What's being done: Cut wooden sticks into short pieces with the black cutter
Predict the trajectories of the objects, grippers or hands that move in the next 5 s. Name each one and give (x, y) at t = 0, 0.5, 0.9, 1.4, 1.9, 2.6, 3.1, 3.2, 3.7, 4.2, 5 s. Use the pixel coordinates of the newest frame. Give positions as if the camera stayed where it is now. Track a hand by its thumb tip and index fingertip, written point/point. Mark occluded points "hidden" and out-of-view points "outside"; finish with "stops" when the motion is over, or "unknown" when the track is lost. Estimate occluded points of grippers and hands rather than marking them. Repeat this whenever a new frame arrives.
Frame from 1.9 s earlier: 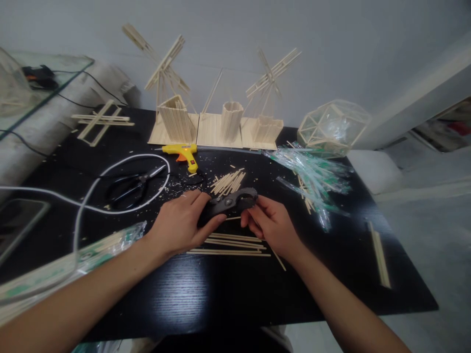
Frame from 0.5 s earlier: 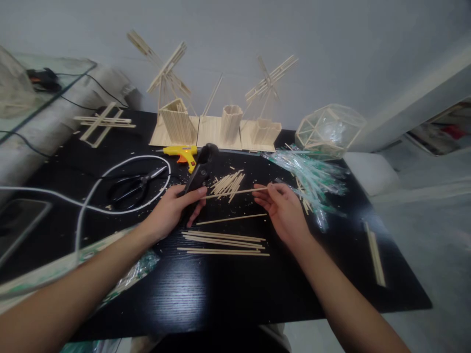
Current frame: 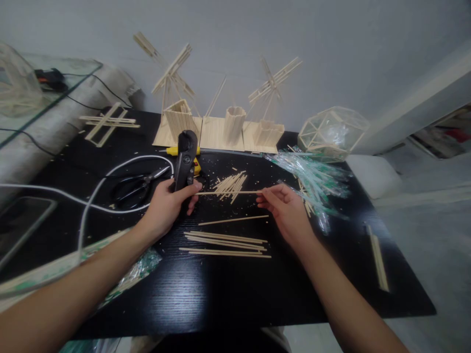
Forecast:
black cutter: (185, 165) (193, 169) (198, 171) (202, 173) (199, 172) (198, 172) (210, 181) (215, 187) (209, 184) (214, 190) (226, 201)
thin wooden stick: (230, 193) (230, 212) (232, 212) (233, 211) (235, 201) (240, 194) (247, 197) (250, 197) (256, 199) (256, 195) (242, 190)
left hand: (205, 185)/(198, 188) (209, 192)/(204, 192) (211, 195)/(205, 195) (212, 196)/(207, 195) (211, 194)/(205, 196) (210, 191)/(204, 195) (219, 203)/(213, 205) (221, 208)/(216, 211) (212, 196)/(206, 203) (213, 200)/(207, 185) (219, 211)/(214, 198)
right hand: (263, 190)/(267, 193) (237, 223)/(236, 220) (242, 219)/(236, 218) (242, 215)/(233, 216) (247, 203)/(247, 201) (257, 195)/(264, 187) (255, 195)/(251, 192) (254, 196)/(249, 195) (253, 196)/(246, 196) (257, 201)/(250, 196) (248, 201)/(247, 210)

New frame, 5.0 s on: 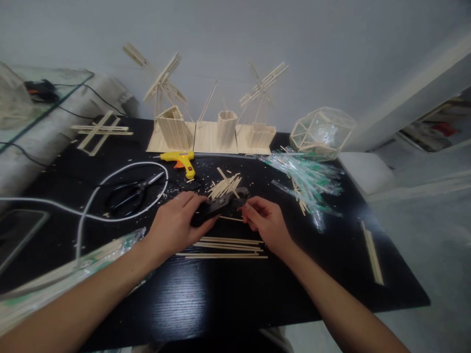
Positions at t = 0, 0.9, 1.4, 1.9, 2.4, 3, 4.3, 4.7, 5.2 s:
black cutter: (220, 204) (213, 200) (222, 209) (222, 212) (222, 216) (204, 191) (220, 205) (218, 205) (213, 203)
thin wooden stick: (235, 193) (219, 182) (213, 174) (217, 181) (290, 182) (249, 229) (242, 213) (242, 215) (245, 224)
left hand: (213, 215)/(208, 202) (211, 209)/(200, 204) (213, 219)/(206, 212) (211, 222)/(205, 214) (209, 223)/(210, 206) (203, 201)/(200, 194) (214, 214)/(209, 206) (215, 216)/(204, 211) (210, 209)/(199, 218)
right hand: (241, 203)/(241, 213) (238, 208)/(234, 208) (237, 210)/(240, 215) (249, 210)/(242, 197) (264, 197)/(261, 196) (247, 211)/(241, 211) (238, 214)/(235, 204) (236, 215)/(232, 207) (242, 205)/(235, 212)

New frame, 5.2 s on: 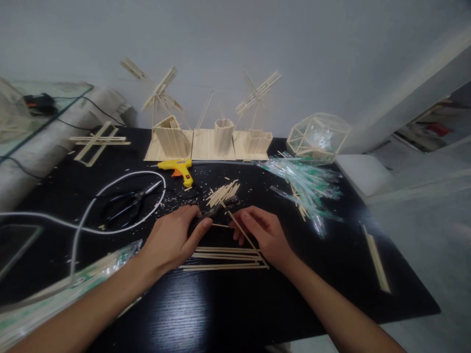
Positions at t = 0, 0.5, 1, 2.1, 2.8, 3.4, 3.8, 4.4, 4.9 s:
black cutter: (211, 211) (206, 215) (220, 222) (216, 233) (193, 215) (202, 200) (184, 186) (155, 176) (149, 179)
thin wooden stick: (244, 233) (241, 234) (245, 255) (246, 274) (258, 211) (243, 213) (231, 208) (215, 209) (211, 198)
thin wooden stick: (224, 227) (224, 227) (224, 227) (224, 227) (224, 227) (224, 227) (224, 227) (224, 227) (240, 225)
left hand: (209, 218)/(198, 227) (208, 216)/(194, 226) (214, 226)/(198, 237) (218, 237)/(196, 240) (208, 213)/(196, 231) (211, 215)/(206, 213) (200, 201)/(195, 214) (184, 193)/(175, 208) (179, 189)/(172, 201)
right hand: (240, 214)/(234, 221) (232, 226)/(233, 223) (243, 223)/(236, 212) (236, 227)/(238, 228) (277, 181)/(275, 184) (272, 194)/(271, 187) (261, 211)/(257, 197) (248, 224)/(249, 227) (248, 213)/(248, 215)

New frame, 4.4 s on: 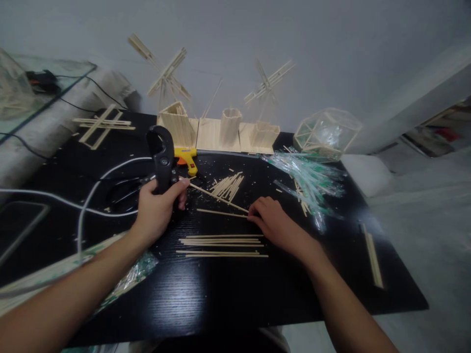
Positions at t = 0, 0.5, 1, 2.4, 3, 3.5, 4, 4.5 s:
black cutter: (163, 162) (156, 164) (205, 187) hidden (176, 161) (191, 172) (185, 163) (180, 177)
thin wooden stick: (219, 199) (216, 188) (223, 256) (233, 266) (218, 198) stops
thin wooden stick: (227, 214) (246, 215) (249, 256) (237, 274) (220, 199) (221, 200) (218, 199) (218, 205)
left hand: (190, 181)/(181, 195) (186, 177)/(178, 188) (218, 215)/(209, 218) unknown
right hand: (251, 216)/(252, 218) (254, 203)/(253, 206) (232, 226)/(230, 211) (224, 234)/(201, 229) (212, 209)/(209, 211) (211, 210)/(214, 217) (208, 202)/(204, 204) (205, 203)/(204, 208)

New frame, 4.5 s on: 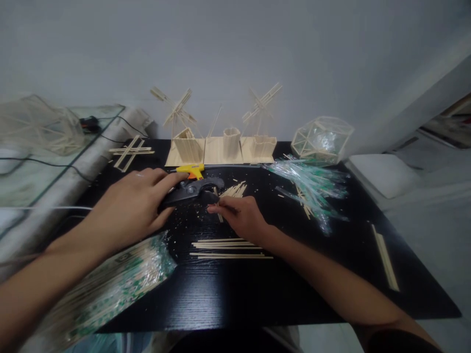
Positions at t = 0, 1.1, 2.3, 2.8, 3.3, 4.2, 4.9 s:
black cutter: (190, 189) (201, 194) (215, 206) (216, 219) (217, 221) (205, 199) (206, 198)
thin wooden stick: (219, 206) (219, 204) (241, 231) (241, 241) (242, 246) (229, 246) (214, 255)
left hand: (171, 202)/(184, 177) (174, 201)/(186, 190) (211, 211)/(204, 226) (221, 221)/(204, 230) (223, 223)/(204, 233) (218, 212)/(215, 217) (219, 216)/(214, 219)
right hand: (210, 209)/(210, 213) (210, 209)/(209, 207) (223, 208)/(225, 214) (228, 205)/(228, 210) (227, 211)/(232, 212) (227, 202)/(227, 203) (235, 204)/(235, 208)

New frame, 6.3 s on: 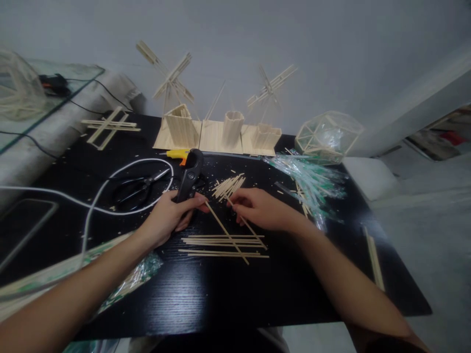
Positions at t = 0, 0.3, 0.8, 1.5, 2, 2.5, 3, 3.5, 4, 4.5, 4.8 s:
black cutter: (189, 178) (190, 179) (191, 180) (187, 177) (186, 177) (187, 178) (185, 185) (191, 189) (193, 191) (187, 184) (186, 178)
thin wooden stick: (227, 232) (227, 233) (224, 234) (222, 233) (235, 219) (227, 221) (216, 220) stops
thin wooden stick: (247, 224) (229, 230) (226, 234) (225, 232) (236, 218) (228, 220) (216, 218) stops
left hand: (207, 196)/(205, 208) (208, 198)/(205, 209) (212, 203)/(206, 202) (209, 200)/(202, 202) (206, 193)/(199, 199) (206, 194)/(200, 203) (180, 172)/(212, 189) (188, 179)/(213, 193) (189, 178)/(217, 198) (181, 178)/(206, 185) (179, 172)/(205, 180)
right hand: (235, 208)/(230, 210) (218, 218)/(216, 219) (214, 219)/(213, 221) (214, 224)/(213, 223) (237, 217)/(235, 223) (230, 217)/(225, 223) (226, 219)/(222, 217) (211, 210)/(212, 206) (219, 206)/(219, 213) (225, 219)/(224, 220) (223, 234)/(219, 237)

